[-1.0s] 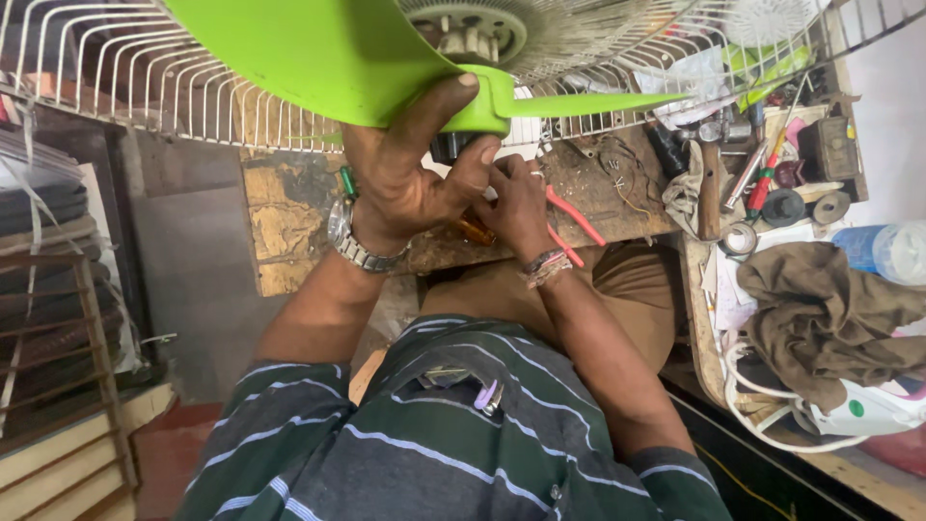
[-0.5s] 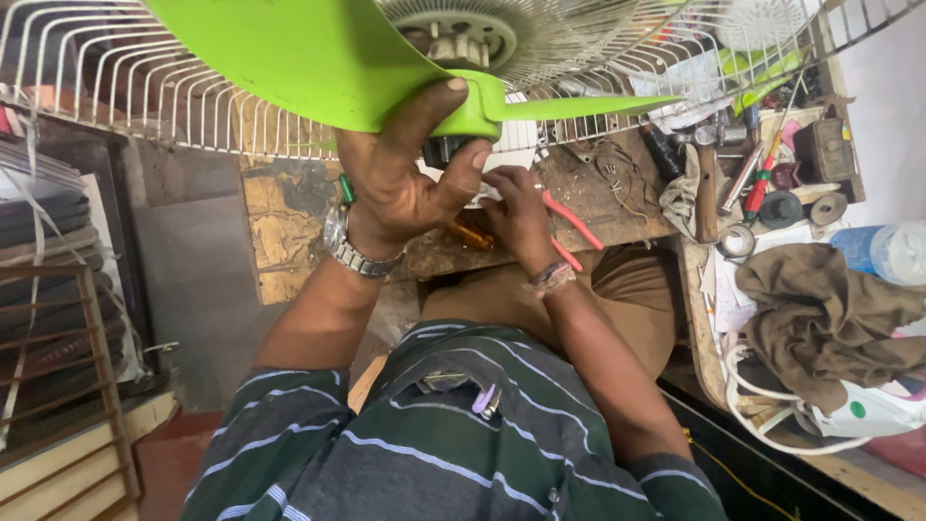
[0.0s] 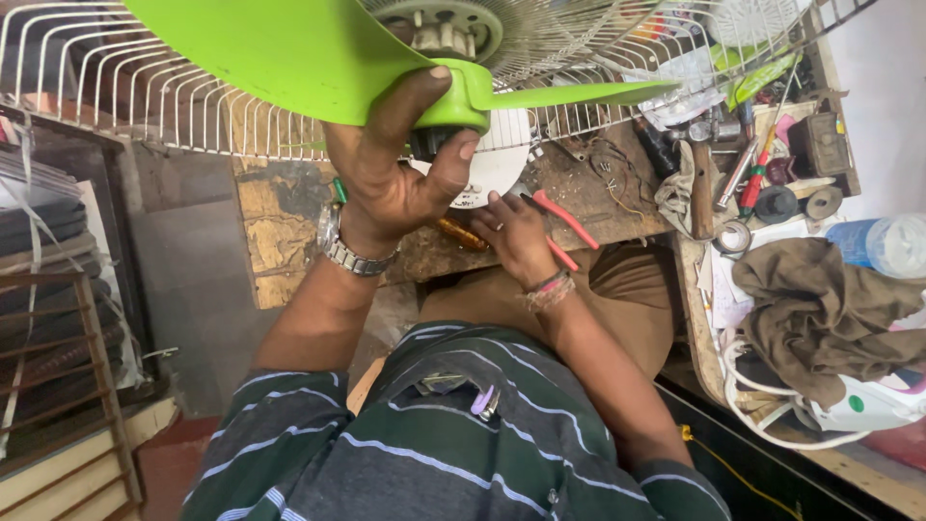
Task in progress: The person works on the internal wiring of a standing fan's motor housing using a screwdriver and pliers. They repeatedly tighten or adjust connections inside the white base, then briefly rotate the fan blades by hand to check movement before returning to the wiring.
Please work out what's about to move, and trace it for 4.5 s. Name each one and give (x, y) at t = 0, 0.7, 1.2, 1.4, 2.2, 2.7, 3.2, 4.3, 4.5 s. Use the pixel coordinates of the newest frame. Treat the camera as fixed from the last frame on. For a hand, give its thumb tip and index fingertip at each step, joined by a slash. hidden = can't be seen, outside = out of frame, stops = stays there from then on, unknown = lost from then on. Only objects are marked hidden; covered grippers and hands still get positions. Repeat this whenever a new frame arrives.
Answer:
white fan with green blades: (446, 80) (444, 80) (447, 87) (448, 88) (450, 89) (443, 82) (447, 85) (307, 56) (272, 30)
left hand: (473, 139)/(444, 79) (475, 139)/(444, 78) (475, 146)/(445, 87) (477, 147)/(447, 89) (476, 150)/(450, 92) (473, 140)/(446, 82) (478, 147)/(452, 86) (331, 123)/(249, 60) (278, 68)/(190, 17)
right hand: (493, 197)/(487, 189) (483, 192)/(484, 179) (468, 186)/(471, 174) (472, 188)/(479, 176) (483, 186)/(483, 179) (483, 217)/(486, 210) (448, 227)/(454, 232) (492, 181)/(509, 158) (497, 168)/(519, 144)

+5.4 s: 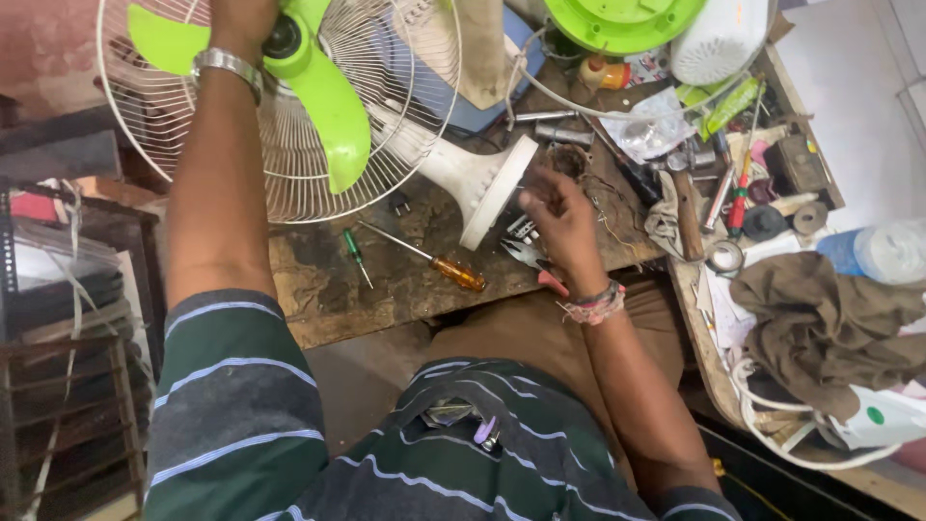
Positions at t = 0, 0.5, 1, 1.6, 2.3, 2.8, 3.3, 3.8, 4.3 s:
white fan with green blades: hidden hidden (343, 108) (357, 99) (386, 51) (419, 31) (380, 63) (366, 68) (364, 73)
red-handled pliers: (541, 271) (549, 262) (558, 262) (565, 261) (565, 259) (568, 254) stops
right hand: (522, 198)/(532, 168) (549, 292)/(548, 256) (560, 291)/(555, 263) (564, 285)/(563, 261) (573, 280)/(564, 260) (562, 250)/(565, 222) (512, 151)/(506, 140) (515, 161)/(510, 151) (513, 165)/(508, 155)

